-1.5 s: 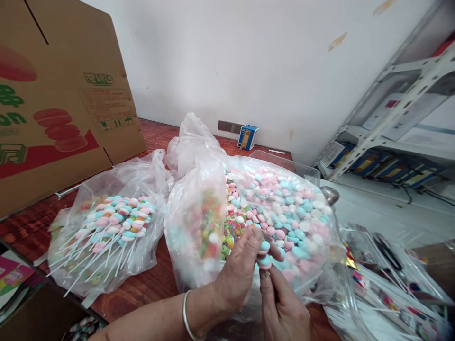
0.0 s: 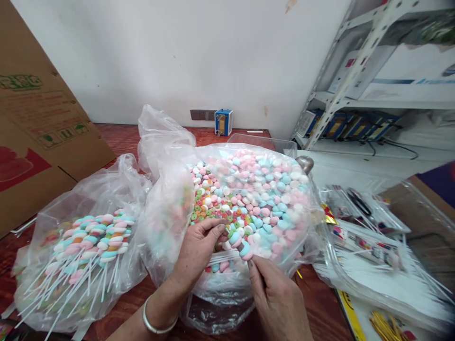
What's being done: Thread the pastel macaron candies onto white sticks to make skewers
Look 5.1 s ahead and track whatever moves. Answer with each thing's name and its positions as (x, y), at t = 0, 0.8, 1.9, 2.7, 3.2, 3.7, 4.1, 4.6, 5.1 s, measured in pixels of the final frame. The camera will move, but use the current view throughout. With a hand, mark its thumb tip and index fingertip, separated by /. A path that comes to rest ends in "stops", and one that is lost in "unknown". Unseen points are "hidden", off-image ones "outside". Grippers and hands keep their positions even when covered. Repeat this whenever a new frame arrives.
macaron candy skewer: (242, 246) (232, 245) (235, 276) (279, 225) (265, 202) (259, 234) (271, 241) (255, 241) (251, 272)
pink and white macaron candy: hidden hidden hidden hidden (229, 236) (245, 254) (246, 254) (241, 248) (228, 234)
left hand: (228, 226)/(229, 223) (224, 225)/(225, 226) (220, 257)/(231, 252) (227, 241)/(231, 245) (231, 232)/(231, 224) (245, 254)/(243, 218) (245, 257)/(239, 231) (249, 256)/(243, 242) (235, 237)/(230, 226)
right hand: (254, 263)/(244, 266) (243, 268)/(231, 273) (242, 295)/(230, 297) (276, 236)/(269, 235) (265, 213)/(261, 212) (254, 254)/(245, 250) (255, 261)/(250, 248) (254, 264)/(249, 250) (265, 300)/(250, 285)

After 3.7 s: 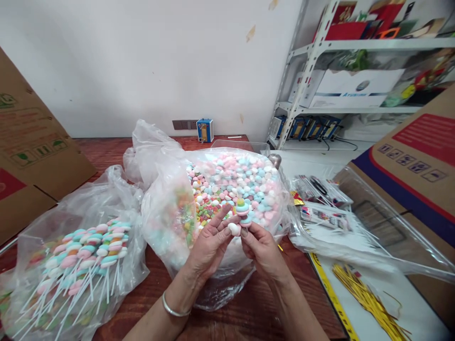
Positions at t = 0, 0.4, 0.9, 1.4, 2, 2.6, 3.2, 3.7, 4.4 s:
macaron candy skewer: (243, 214) (252, 216) (241, 220) (240, 244) (239, 243) (221, 238) (186, 242) (102, 239) hidden
pink and white macaron candy: (234, 229) (235, 230) (231, 226) (220, 219) (227, 224) (215, 223) (178, 234) hidden hidden
left hand: (233, 227)/(230, 204) (234, 231)/(228, 214) (237, 230)/(232, 223) (225, 219)/(221, 213) (229, 230)/(229, 217) (214, 211)/(216, 210) (183, 229)/(188, 225) (106, 228)/(101, 228) (199, 171)/(193, 155)
right hand: (241, 228)/(235, 230) (241, 231)/(238, 225) (241, 236)/(237, 229) (252, 259)/(241, 255) (251, 260)/(242, 268) (234, 257)/(225, 262) (193, 263)/(184, 262) (243, 233)/(240, 228) (271, 224)/(277, 220)

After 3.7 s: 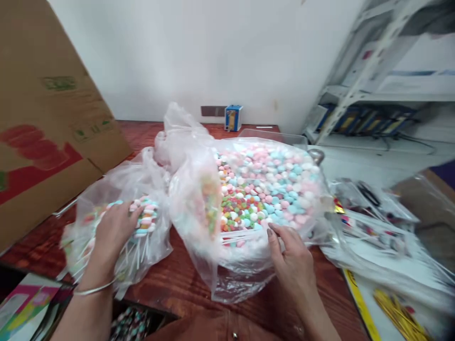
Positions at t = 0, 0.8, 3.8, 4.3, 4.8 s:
plastic-lined basin of pastel candies: (252, 197) (255, 199) (236, 213) stops
left hand: (140, 204)/(136, 202) (231, 160)/(226, 142) (181, 250)/(174, 235) (184, 235)/(177, 223) unknown
right hand: (271, 233)/(266, 226) (301, 228)/(307, 224) (256, 278)/(269, 258) (255, 275)/(270, 257) (260, 276)/(277, 260)

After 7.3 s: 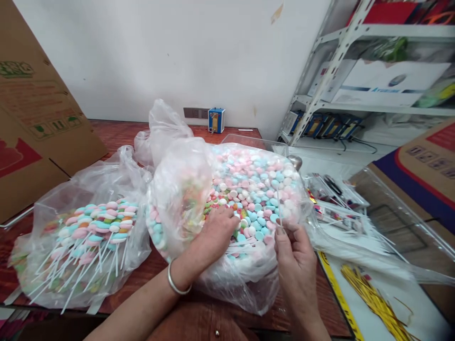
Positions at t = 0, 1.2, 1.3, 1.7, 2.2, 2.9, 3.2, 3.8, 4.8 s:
white stick with macaron candies: (280, 220) (249, 220) (251, 220) (258, 222) (254, 245) (249, 245) (250, 243) (243, 244) (247, 233)
pink and white macaron candy: hidden hidden hidden (249, 225) (240, 225) (233, 221) (231, 221) (233, 225) (245, 232)
left hand: (235, 226)/(238, 228) (247, 230)/(248, 233) (246, 227)/(249, 229) (256, 233)/(253, 221) (249, 233)/(242, 222) (238, 227)/(230, 216) (237, 225)/(229, 217) (235, 230)/(237, 222) (218, 220)/(223, 217)
right hand: (279, 229)/(277, 223) (258, 232)/(256, 236) (256, 231)/(255, 234) (253, 224)/(252, 228) (261, 255)/(250, 244) (260, 265)/(252, 255) (258, 265)/(254, 251) (258, 263)/(250, 251) (263, 244)/(255, 246)

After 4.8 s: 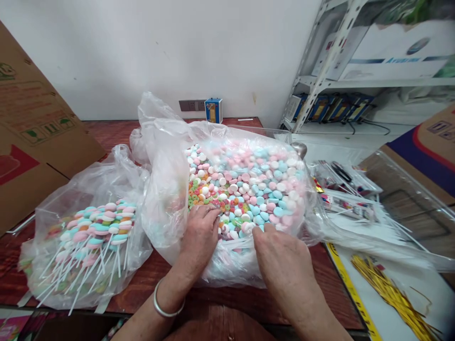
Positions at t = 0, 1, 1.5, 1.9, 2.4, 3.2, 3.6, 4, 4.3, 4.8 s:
white stick with macaron candies: (249, 228) (240, 214) (234, 212) (241, 229) (246, 233) (251, 203) (261, 208) (259, 208) (257, 236) (257, 240)
pink and white macaron candy: (247, 227) (238, 213) (231, 212) (234, 221) (246, 234) (251, 202) (261, 206) (258, 206) (257, 237) (258, 241)
blue and white macaron candy: hidden hidden hidden hidden hidden hidden (250, 214) (247, 211) (237, 201) (241, 206)
left hand: (218, 216)/(223, 213) (213, 213)/(220, 209) (213, 212)/(219, 207) (219, 205)/(223, 208) (249, 224)/(247, 233) (242, 214)/(243, 216) (257, 211)/(254, 210) (256, 215)/(250, 206) (243, 203)/(236, 196) (246, 212)/(242, 202)
right hand: (266, 240)/(258, 242) (256, 219)/(252, 225) (248, 221)/(243, 226) (252, 240)/(239, 232) (251, 242)/(239, 249) (260, 212)/(253, 212) (256, 216)/(252, 218) (259, 216)/(254, 218) (264, 249)/(261, 265) (262, 251)/(264, 272)

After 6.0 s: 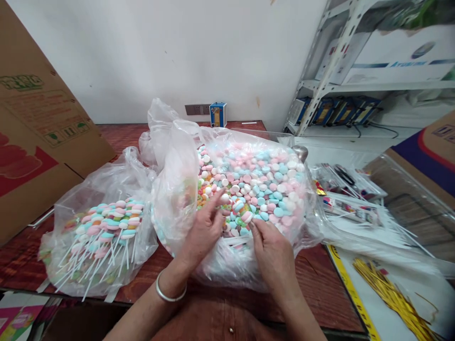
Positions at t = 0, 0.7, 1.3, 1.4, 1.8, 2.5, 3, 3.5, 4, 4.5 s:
white stick with macaron candies: (245, 214) (232, 219) (234, 215) (232, 215) (233, 217) (234, 220) (222, 219) (230, 227) (247, 206) (256, 204)
pink and white macaron candy: (247, 217) (234, 220) (236, 217) (234, 218) (235, 220) (236, 222) (224, 223) (230, 231) (250, 209) (260, 209)
blue and white macaron candy: (239, 206) (225, 213) (226, 207) (223, 208) (224, 208) (227, 211) (216, 209) (229, 219) (243, 201) (252, 198)
left hand: (221, 211)/(226, 194) (209, 205)/(210, 209) (208, 195)/(210, 195) (208, 194)/(211, 194) (215, 194)/(215, 197) (221, 198)/(220, 201) (216, 192)/(220, 200) (229, 203)/(234, 218) (237, 211)/(239, 212) (249, 222)/(248, 222)
right hand: (252, 226)/(247, 227) (246, 231)/(244, 236) (241, 226)/(241, 234) (241, 226)/(240, 235) (244, 226)/(240, 237) (244, 230)/(241, 242) (236, 238)/(225, 232) (233, 237)/(223, 243) (259, 219)/(253, 221) (255, 215)/(250, 217)

